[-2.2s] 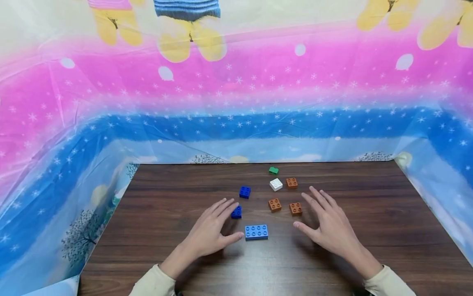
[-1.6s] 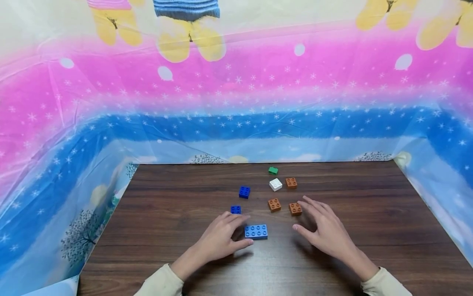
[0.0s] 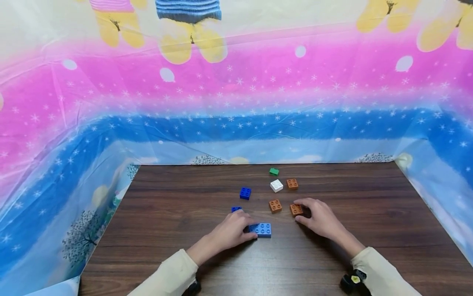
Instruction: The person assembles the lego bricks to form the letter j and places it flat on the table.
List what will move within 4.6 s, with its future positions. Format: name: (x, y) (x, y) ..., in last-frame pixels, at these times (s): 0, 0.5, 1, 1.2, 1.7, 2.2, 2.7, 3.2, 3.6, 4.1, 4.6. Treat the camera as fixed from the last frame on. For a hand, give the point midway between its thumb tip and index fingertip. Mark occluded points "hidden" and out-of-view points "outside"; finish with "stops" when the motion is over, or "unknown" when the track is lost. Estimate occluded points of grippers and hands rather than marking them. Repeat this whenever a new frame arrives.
orange square brick: (296, 210) (296, 210) (294, 210) (292, 211) (283, 214) (279, 219) (276, 220) stops
right hand: (288, 206) (289, 206) (287, 205) (285, 207) (276, 211) (272, 215) (269, 217) stops

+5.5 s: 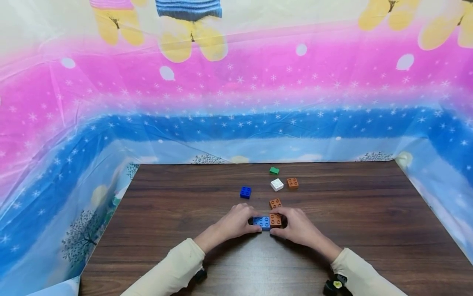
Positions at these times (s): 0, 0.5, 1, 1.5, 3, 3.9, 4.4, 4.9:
dark blue square brick: hidden hidden (238, 213) (238, 213) (237, 212) (243, 213) (248, 218) (251, 218)
left hand: (258, 218) (258, 219) (250, 211) (237, 209) (236, 208) (242, 210) (247, 214) (250, 215)

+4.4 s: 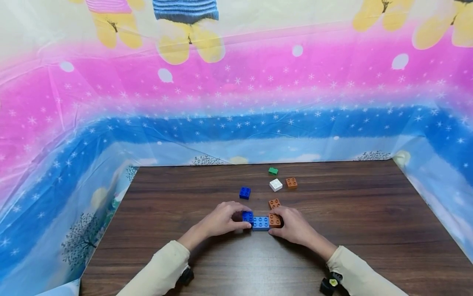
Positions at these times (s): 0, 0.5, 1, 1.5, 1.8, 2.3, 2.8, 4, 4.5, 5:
left hand: (247, 214) (249, 215) (250, 216) (251, 216) (251, 216) (251, 217) (250, 218) (258, 216) (266, 218) (267, 217)
right hand: (262, 219) (262, 219) (263, 219) (262, 218) (262, 219) (262, 219) (263, 219) (264, 218) (280, 209) (278, 198)

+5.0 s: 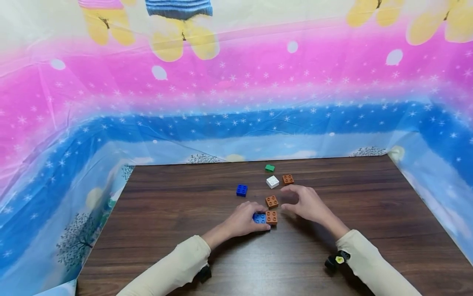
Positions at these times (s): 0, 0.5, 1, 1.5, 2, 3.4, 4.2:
orange square brick: (272, 201) (272, 201) (272, 202) (272, 202) (273, 200) (272, 208) (272, 212)
right hand: (274, 195) (269, 196) (266, 198) (266, 200) (266, 197) (267, 207) (266, 211)

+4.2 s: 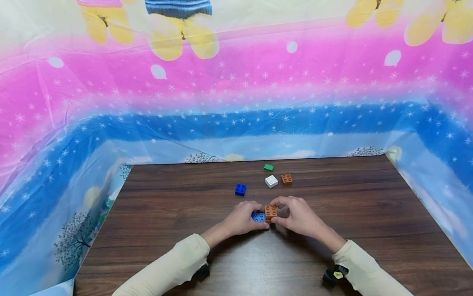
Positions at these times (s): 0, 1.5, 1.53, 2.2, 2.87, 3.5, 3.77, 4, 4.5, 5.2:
right hand: (265, 210) (266, 213) (266, 213) (265, 212) (273, 191) (279, 177) stops

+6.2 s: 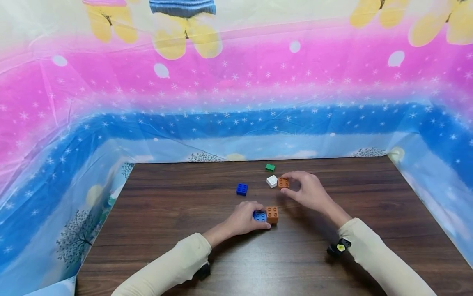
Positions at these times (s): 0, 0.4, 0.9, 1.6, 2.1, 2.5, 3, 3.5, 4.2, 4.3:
orange square brick: (284, 183) (280, 190) (275, 200) (273, 207) stops
right hand: (275, 182) (271, 188) (267, 197) (265, 205) (265, 207) (265, 208) (265, 209) (265, 209) (264, 204) (265, 200)

